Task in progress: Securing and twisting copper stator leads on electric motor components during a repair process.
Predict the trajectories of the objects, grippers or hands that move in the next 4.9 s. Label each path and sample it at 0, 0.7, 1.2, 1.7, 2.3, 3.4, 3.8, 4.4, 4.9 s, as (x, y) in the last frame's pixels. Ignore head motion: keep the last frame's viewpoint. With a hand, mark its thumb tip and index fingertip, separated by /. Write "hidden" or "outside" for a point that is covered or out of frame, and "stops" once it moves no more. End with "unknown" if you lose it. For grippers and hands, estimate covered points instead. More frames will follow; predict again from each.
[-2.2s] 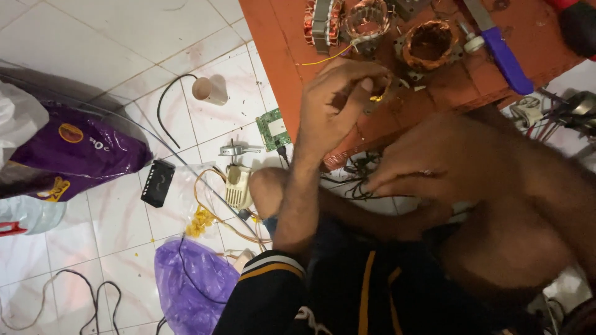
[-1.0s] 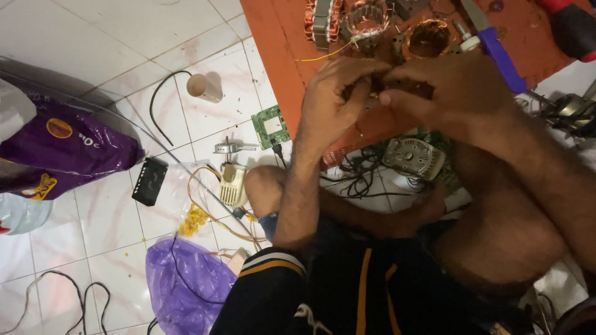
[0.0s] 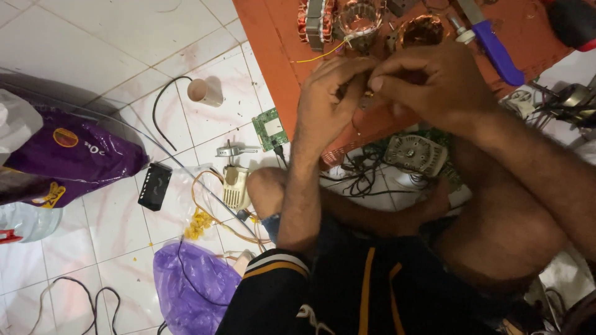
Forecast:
small motor stator with yellowish copper windings: (370, 84) (371, 78) (371, 77) (370, 78) (375, 78) (374, 80) (374, 80) (379, 75) (370, 77)
thin copper wire strand: hidden (412, 23) hidden hidden (328, 185) hidden hidden outside (525, 4)
left hand: (358, 82)/(374, 66) (354, 94)/(370, 84) (359, 94)/(373, 90) (366, 95)/(374, 84) (377, 97)/(376, 88) (369, 101)/(371, 90) (367, 98)/(372, 89) stops
right hand: (381, 86)/(376, 83) (406, 66)/(402, 71) (407, 76)/(398, 85) (418, 88)/(415, 94) (360, 196)/(377, 191) (468, 40)/(470, 43) outside outside outside

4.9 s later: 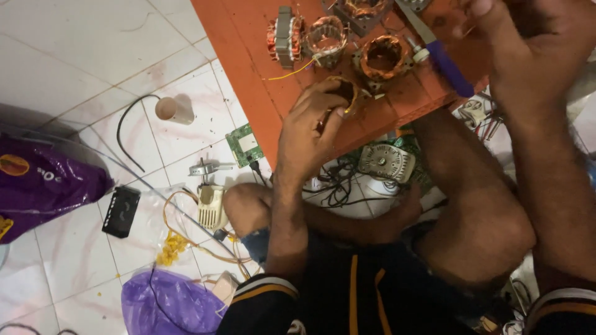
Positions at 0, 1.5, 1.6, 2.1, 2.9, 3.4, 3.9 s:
thin copper wire strand: (468, 31) hidden hidden hidden hidden hidden (345, 98)
left hand: (343, 112)/(344, 105) (337, 112)/(337, 100) (337, 112)/(337, 100) (339, 113)/(340, 107) (339, 111)/(337, 96) (335, 109)/(334, 92) (325, 110)/(322, 97)
right hand: outside (358, 94)/(355, 83) (358, 97)/(355, 86) (354, 91)/(356, 86) (357, 100)/(355, 88) (368, 87)/(365, 80) (370, 86)/(369, 81)

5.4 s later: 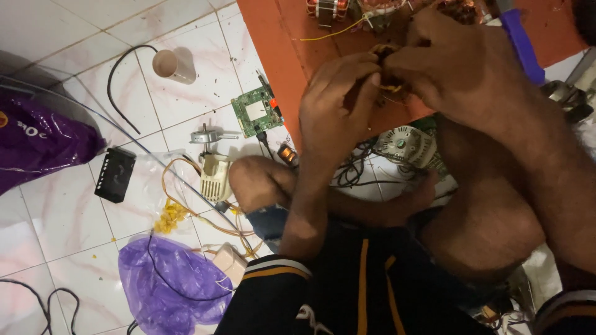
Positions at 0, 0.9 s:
small motor stator with yellowish copper windings: (387, 73) (389, 60)
left hand: (375, 80)/(375, 69) (381, 93)/(369, 90)

